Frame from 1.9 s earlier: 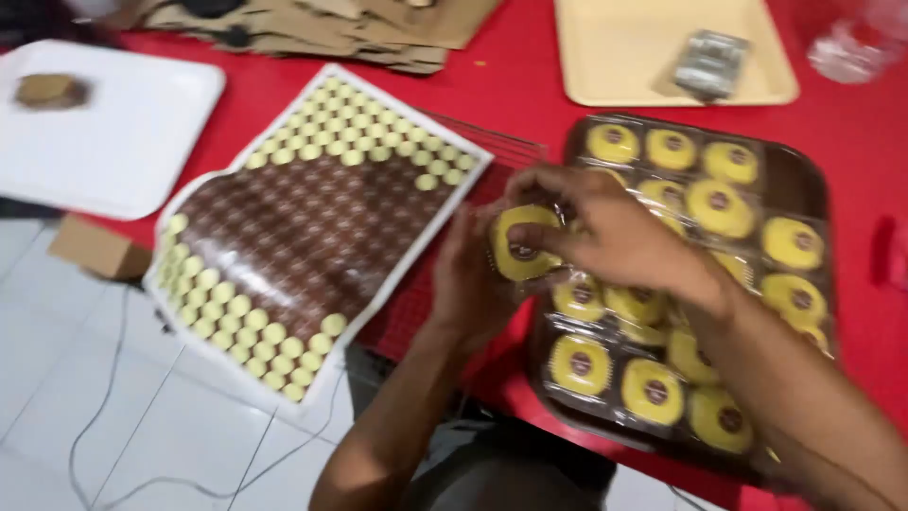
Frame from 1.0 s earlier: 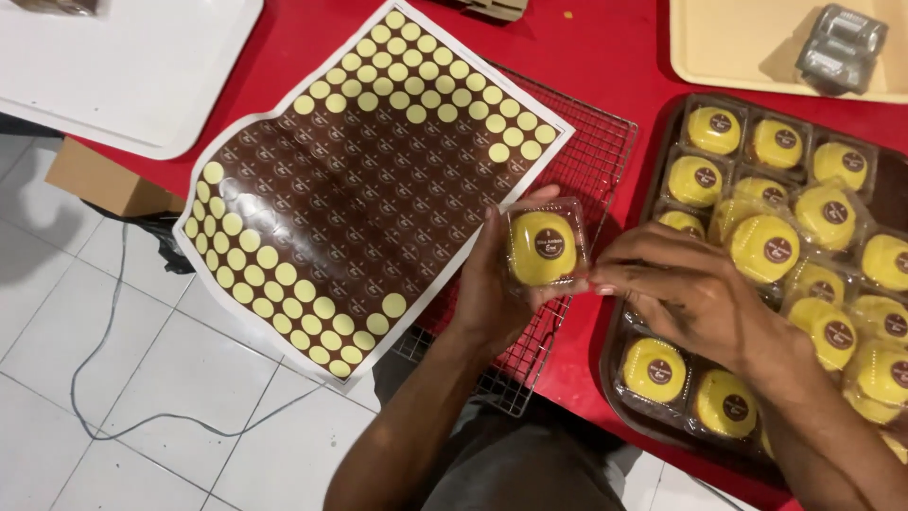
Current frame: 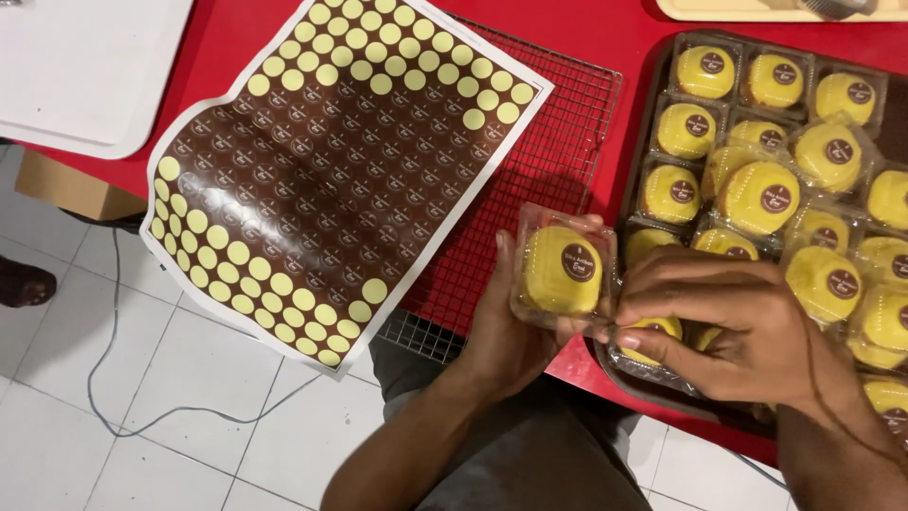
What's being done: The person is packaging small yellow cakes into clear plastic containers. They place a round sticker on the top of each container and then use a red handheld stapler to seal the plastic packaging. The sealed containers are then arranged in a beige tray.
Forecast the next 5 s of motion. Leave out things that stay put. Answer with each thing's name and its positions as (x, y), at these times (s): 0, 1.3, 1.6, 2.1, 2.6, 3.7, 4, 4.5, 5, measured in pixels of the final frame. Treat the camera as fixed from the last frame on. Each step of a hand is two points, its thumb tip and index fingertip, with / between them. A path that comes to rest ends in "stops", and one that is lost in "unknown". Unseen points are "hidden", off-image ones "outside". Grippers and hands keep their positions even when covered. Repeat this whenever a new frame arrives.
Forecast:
yellow cake in clear plastic container: (565, 270) (569, 272) (569, 246) (506, 234) (519, 225) (542, 229) (547, 223) (551, 236) (560, 238)
left hand: (499, 234)/(601, 226) (514, 255)/(589, 234) (538, 248)/(570, 226) (490, 275)/(481, 271) (494, 262)/(497, 262) (594, 254)/(526, 186) (595, 247)/(533, 179) (582, 274)/(544, 193) (523, 236)/(571, 196)
right hand: (617, 346)/(611, 320) (595, 332)/(591, 316) (585, 280)/(582, 274) (496, 265)/(508, 272) (513, 255)/(516, 261) (566, 244)/(591, 235) (566, 252)/(593, 238) (599, 240)/(612, 219) (641, 235)/(621, 241)

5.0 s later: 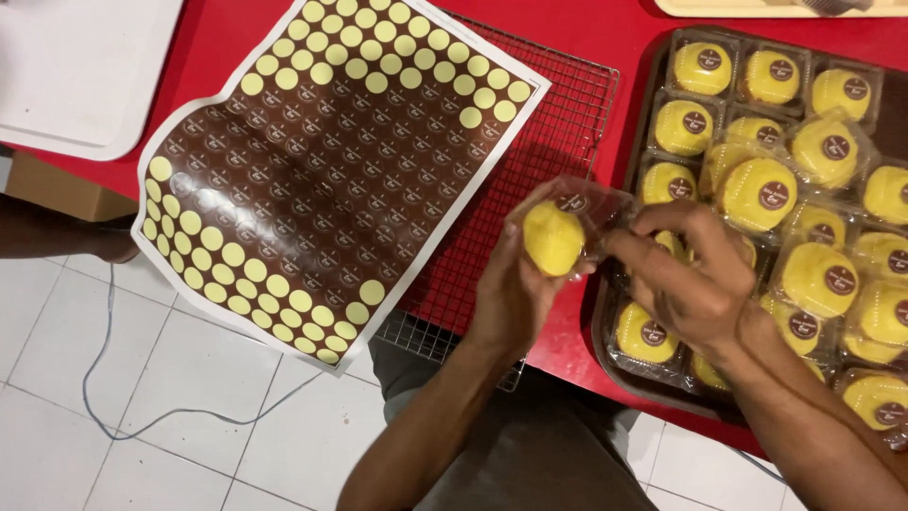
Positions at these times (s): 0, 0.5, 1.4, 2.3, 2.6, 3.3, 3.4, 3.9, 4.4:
yellow cake in clear plastic container: (558, 234) (516, 227) (518, 240) (513, 235) (506, 238) (512, 244) (506, 252) stops
left hand: (520, 232)/(568, 192) (486, 228)/(473, 234) (516, 270)/(523, 274) (521, 277)/(525, 269) (498, 275)/(490, 264) (455, 185)/(449, 175) (458, 189)/(456, 178) (467, 192)/(458, 188) (466, 202)/(465, 204)
right hand: (639, 230)/(618, 236) (561, 216)/(552, 227) (538, 262)/(527, 263) (550, 285)/(543, 274) (554, 248)/(553, 239) (528, 189)/(523, 170) (482, 200)/(479, 170) (466, 196)/(451, 169) (477, 204)/(470, 180)

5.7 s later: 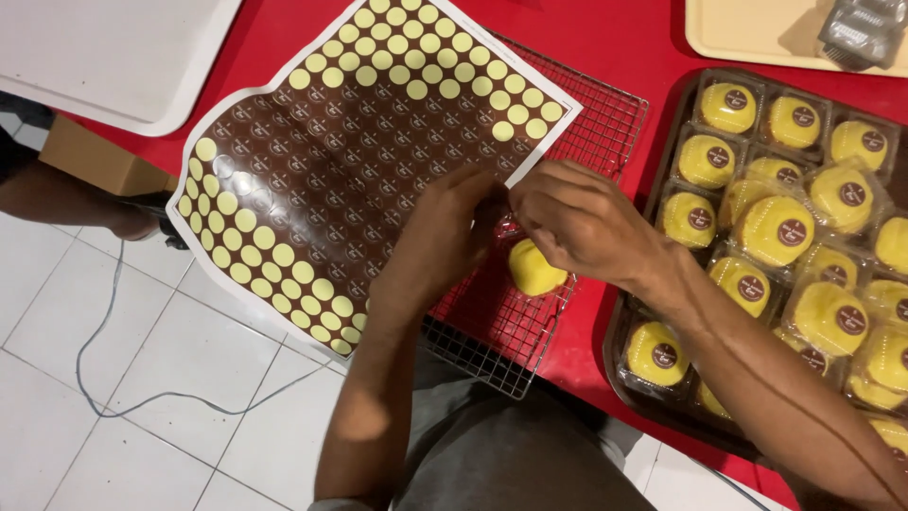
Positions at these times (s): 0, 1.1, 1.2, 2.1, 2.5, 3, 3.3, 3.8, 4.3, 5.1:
yellow cake in clear plastic container: (536, 263) (540, 264) (542, 264) (540, 262) (542, 267) (550, 274) stops
left hand: (501, 205)/(512, 203) (514, 197)/(517, 199) (523, 195)/(524, 192) (537, 191)/(518, 148) (553, 179)/(554, 173) (563, 199)/(566, 187) (559, 205)/(566, 195) (565, 202)/(571, 197) (570, 201)/(576, 203) (571, 210)/(573, 219)
right hand: (525, 217)/(530, 229) (541, 205)/(560, 200) (537, 208)/(560, 201) (595, 184)/(594, 163) (575, 186)/(580, 157) (576, 190)/(595, 183) (574, 204)/(610, 203) (585, 197)/(618, 201) (588, 206)/(618, 204) (605, 232)/(609, 205)

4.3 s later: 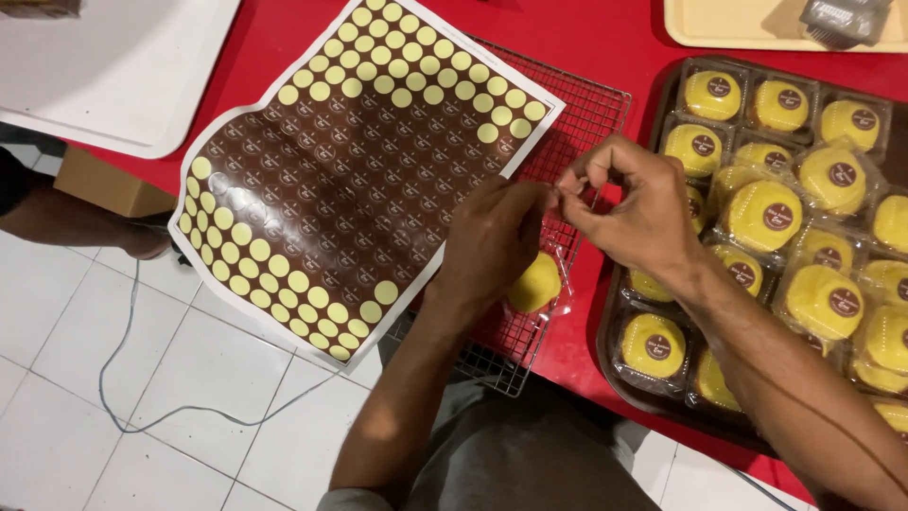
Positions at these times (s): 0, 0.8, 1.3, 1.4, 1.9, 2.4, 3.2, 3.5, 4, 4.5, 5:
yellow cake in clear plastic container: (535, 280) (533, 274) (534, 274) (534, 273) (531, 275) (525, 280) (525, 282) (527, 270) (523, 271) (531, 269) (551, 254)
left hand: (545, 199)/(552, 200) (544, 207)/(547, 215) (543, 212)/(549, 219) (542, 212)/(550, 220) (537, 215)/(546, 227) (535, 199)/(541, 200) (539, 204)/(541, 191) (521, 212)/(526, 200) (492, 304)/(515, 279) (515, 296)/(495, 237) (561, 279)/(550, 224)
right hand: (564, 202)/(591, 198) (580, 227)/(581, 200) (577, 227)/(568, 196) (576, 237)/(563, 203) (575, 232)/(558, 211) (603, 214)/(594, 213) (557, 204)/(548, 204) (558, 222)/(554, 210) (556, 321)/(552, 306) (552, 283)/(555, 238) (583, 268)/(568, 217)

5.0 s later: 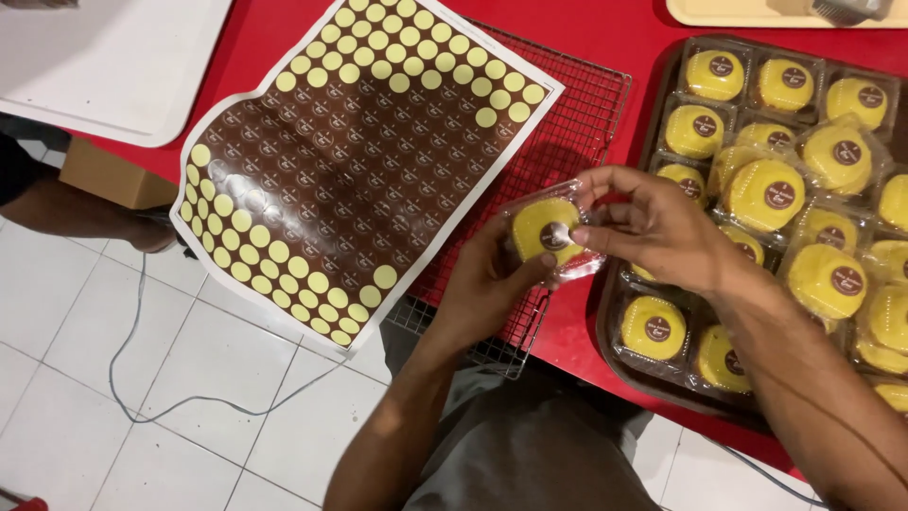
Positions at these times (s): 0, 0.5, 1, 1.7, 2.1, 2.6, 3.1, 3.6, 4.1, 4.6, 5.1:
yellow cake in clear plastic container: (549, 234) (576, 236) (736, 241) (878, 284) (876, 269) (727, 212) (642, 224) (627, 223) (630, 235) (633, 240) (626, 226)
red handheld stapler: hidden hidden outside outside outside outside (786, 253) (769, 266) (739, 266) (727, 270) (766, 258)
left hand: (559, 258)/(549, 204) (595, 278)/(571, 216) (758, 277)/(743, 213) (906, 331)/(899, 285) (898, 311)/(890, 268) (756, 247)/(736, 197) (674, 267)/(642, 209) (661, 255)/(625, 205) (664, 270)/(631, 211) (667, 275)/(631, 224) (659, 259)/(620, 210)
right hand: (582, 248)/(567, 198) (608, 245)/(596, 206) (846, 251)/(887, 199) outside outside outside/(875, 218) (699, 258)/(720, 225) (798, 268)/(701, 221) (706, 300)/(675, 256) (687, 302)/(679, 277) (764, 287)/(701, 265)

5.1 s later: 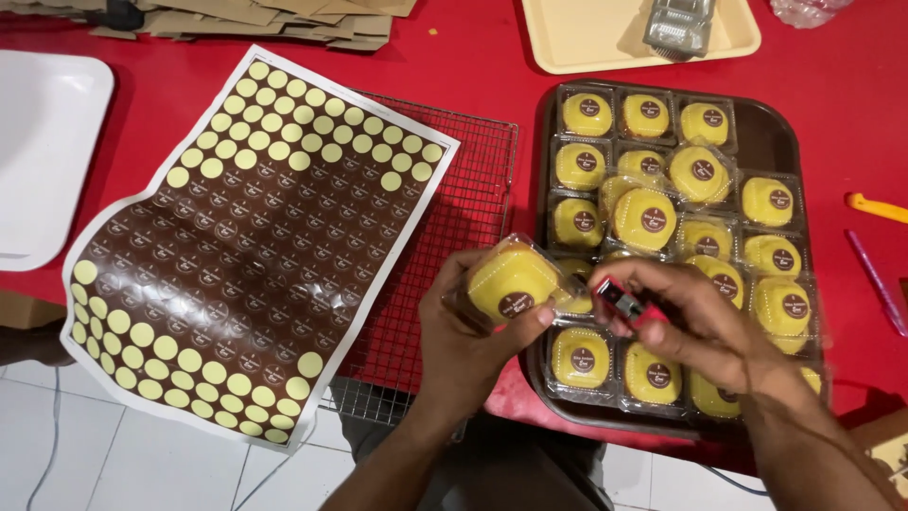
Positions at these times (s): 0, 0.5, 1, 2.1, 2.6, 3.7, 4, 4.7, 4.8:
yellow cake in clear plastic container: (514, 284) (541, 304) (498, 285) (505, 292) (502, 295) (504, 298) (504, 290) stops
red handheld stapler: (629, 304) (650, 271) (608, 335) (605, 314) (612, 307) (617, 314) (609, 321) (611, 317) (611, 328)
left hand: (547, 312)/(508, 267) (559, 332)/(530, 277) (539, 312)/(480, 246) (546, 317)/(491, 259) (556, 330)/(471, 240) (555, 335)/(479, 249) (549, 339)/(479, 262) (550, 335)/(486, 251) (544, 330)/(480, 249)
right hand: (639, 325)/(591, 306) (590, 288)/(599, 252) (620, 325)/(571, 278) (608, 355)/(577, 303) (561, 326)/(579, 288) (555, 333)/(567, 302) (558, 328)/(564, 307) (563, 339)/(557, 306) (593, 339)/(555, 291)

